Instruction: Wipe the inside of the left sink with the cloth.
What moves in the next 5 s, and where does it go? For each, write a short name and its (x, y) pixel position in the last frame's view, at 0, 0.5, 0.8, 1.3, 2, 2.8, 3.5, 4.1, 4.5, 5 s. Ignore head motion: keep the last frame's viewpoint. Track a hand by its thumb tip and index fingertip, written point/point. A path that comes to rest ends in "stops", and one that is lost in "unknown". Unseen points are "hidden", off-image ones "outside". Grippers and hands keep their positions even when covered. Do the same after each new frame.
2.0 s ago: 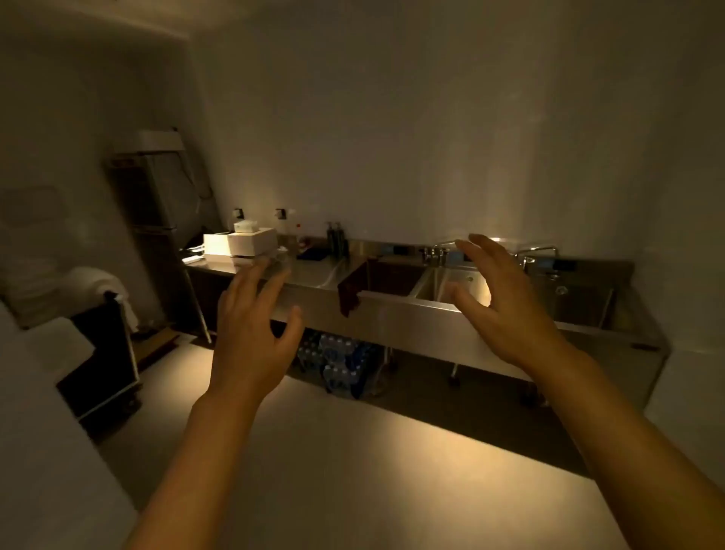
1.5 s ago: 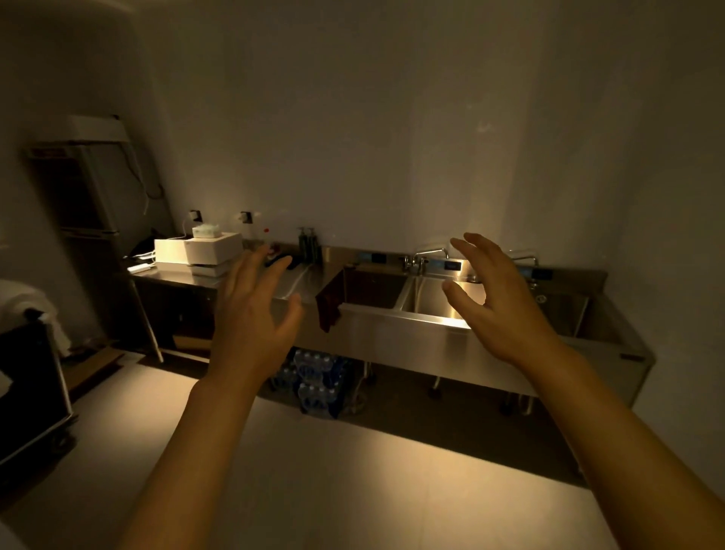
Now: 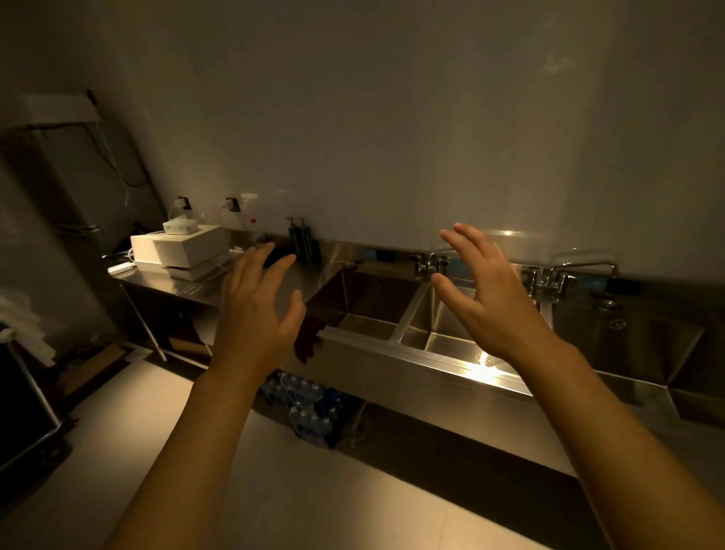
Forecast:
dark red cloth: (307, 338) (307, 338) (307, 338) (307, 338) (307, 338) (307, 338) (307, 332) (308, 334) (330, 339) (366, 348)
left hand: (297, 292)/(290, 257) (317, 274)/(314, 249) (295, 260)/(293, 239) (259, 255)/(260, 239) (264, 261)/(266, 251) (285, 291)/(289, 283) (286, 314)/(295, 309) (291, 327)/(299, 318) (305, 332)/(314, 323) (335, 341)/(344, 331)
right hand: (436, 274)/(444, 228) (423, 251)/(431, 218) (377, 239)/(385, 214) (320, 240)/(328, 219) (306, 251)/(312, 240) (300, 292)/(308, 288) (292, 336)/(294, 316) (295, 330)/(297, 318) (318, 338)/(318, 323) (353, 346)/(353, 330)

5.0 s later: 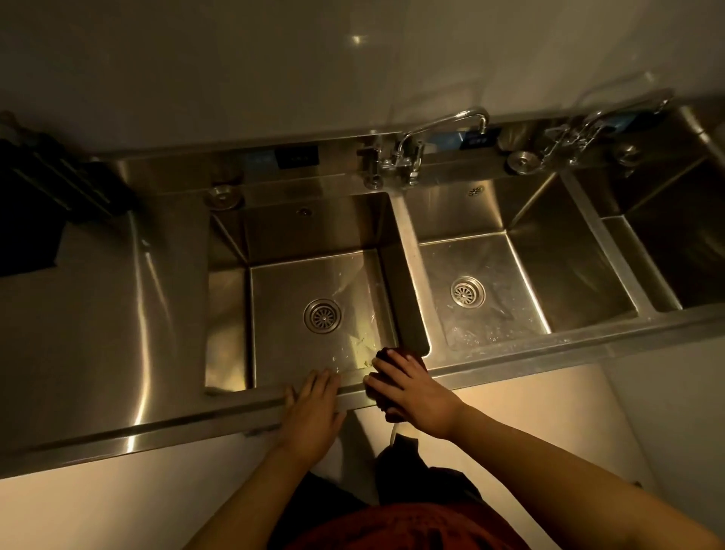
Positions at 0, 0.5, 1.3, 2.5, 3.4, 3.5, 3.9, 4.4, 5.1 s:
dark red cloth: (395, 381) (421, 369) (431, 283) (419, 292) (405, 215) (404, 224) (417, 284) (407, 314) (271, 309)
left hand: (344, 408)/(338, 371) (391, 398)/(387, 358) (364, 384)/(369, 342) (413, 371)/(428, 342) (429, 347)/(434, 315) (429, 352)/(433, 319) (412, 374)/(419, 351) (353, 365)/(357, 341) (219, 323)/(211, 294)
right hand: (390, 405)/(369, 374) (433, 401)/(405, 375) (435, 338)/(417, 293) (416, 316)/(411, 284) (396, 238)/(395, 212) (399, 246)/(398, 220) (414, 309)/(414, 276) (391, 346)/(377, 311) (274, 326)/(268, 293)

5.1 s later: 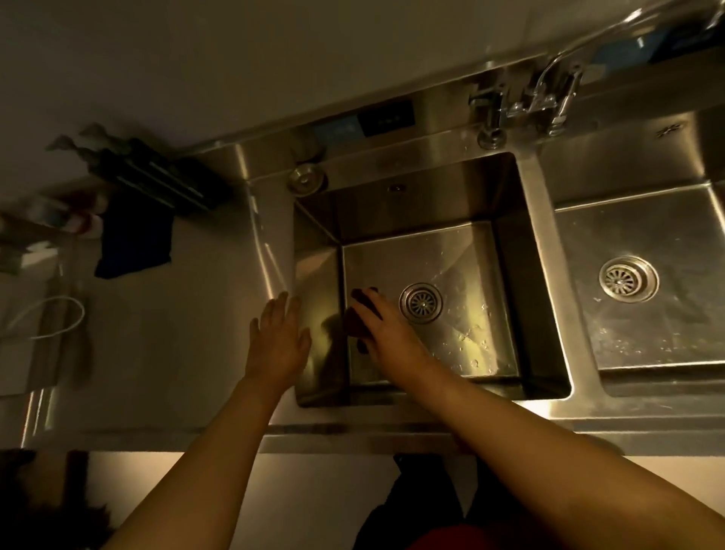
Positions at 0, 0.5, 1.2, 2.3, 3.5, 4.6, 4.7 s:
dark red cloth: (360, 318) (338, 312) (321, 274) (331, 313) (356, 392) (457, 373) (427, 375)
left hand: (306, 332)/(297, 299) (288, 302)/(282, 277) (280, 303)/(277, 277) (279, 304)/(276, 277) (301, 315)/(276, 290) (308, 316)/(275, 287) (308, 316)/(275, 287)
right hand: (363, 340)/(355, 301) (331, 329)/(333, 301) (305, 268)/(312, 255) (321, 300)/(330, 295) (325, 393)/(327, 395) (437, 384)/(443, 389) (404, 386)/(411, 391)

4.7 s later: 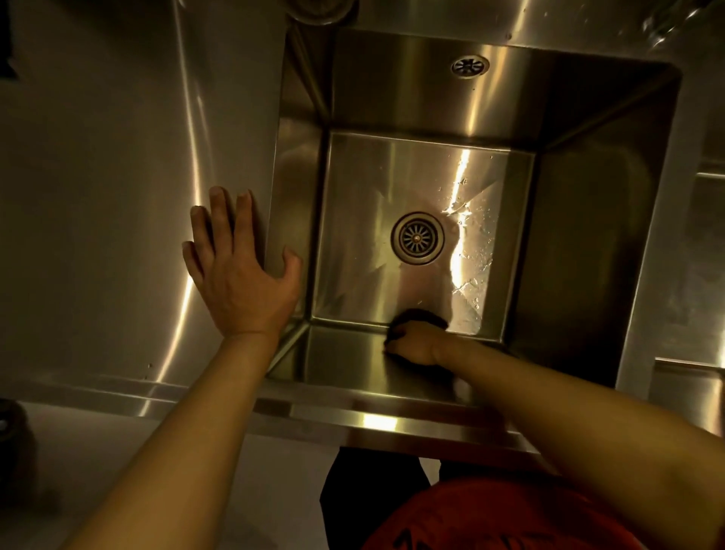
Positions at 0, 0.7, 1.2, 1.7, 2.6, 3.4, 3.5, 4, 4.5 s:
dark red cloth: (415, 336) (379, 361) (439, 333) (552, 336) (560, 195) (535, 282) (510, 255) (393, 66) (480, 38)
left hand: (287, 249)/(237, 193) (286, 250)/(236, 194) (289, 253)/(240, 200) (442, 345)/(438, 306) (457, 351)/(435, 351) (428, 308)/(415, 273) (397, 261)/(381, 212) (306, 236)/(250, 175) (308, 238)/(251, 168)
right hand: (387, 345)/(390, 347) (361, 388)/(352, 366) (419, 360)/(413, 332) (508, 369)/(502, 356) (550, 241)/(548, 219) (525, 325)/(510, 303) (503, 295)/(482, 272) (413, 115)/(381, 71) (502, 73)/(499, 1)

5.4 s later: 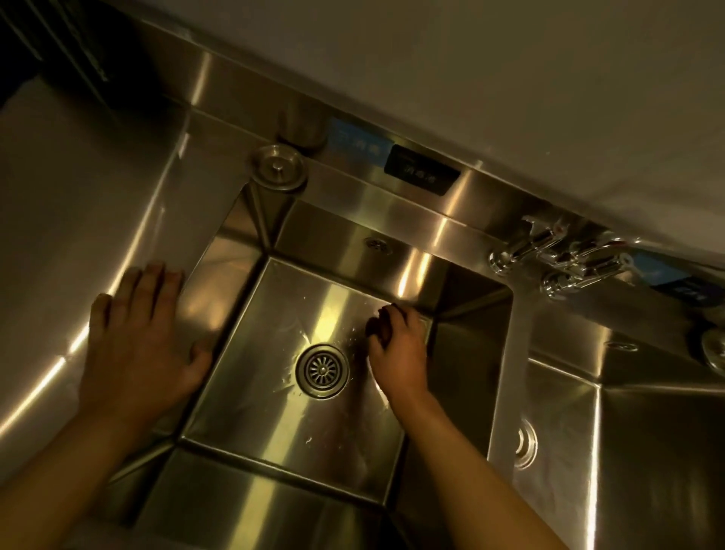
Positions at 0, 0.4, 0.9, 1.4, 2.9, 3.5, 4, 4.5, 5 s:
dark red cloth: (384, 325) (366, 312) (284, 316) (241, 416) (294, 334) (346, 424) (244, 402) (360, 439) (397, 337)
right hand: (373, 336)/(384, 309) (362, 314)/(376, 294) (256, 334)/(265, 299) (238, 440)/(213, 414) (277, 343)/(281, 317) (344, 451)/(329, 409) (238, 426)/(214, 395) (364, 473)/(344, 420) (386, 352)/(397, 318)

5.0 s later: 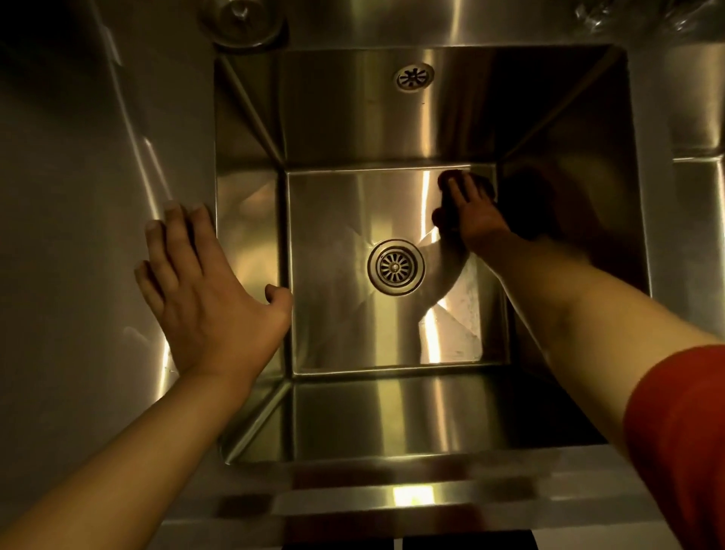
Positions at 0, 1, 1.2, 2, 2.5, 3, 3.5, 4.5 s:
dark red cloth: (461, 201) (465, 213) (423, 211) (457, 292) (377, 208) (379, 336) (443, 205) (462, 293)
right hand: (454, 221)/(453, 180) (458, 231)/(464, 190) (411, 228)/(410, 189) (450, 307)/(436, 273) (372, 231)/(360, 187) (386, 354)/(353, 342) (426, 224)/(433, 184) (455, 318)/(449, 273)

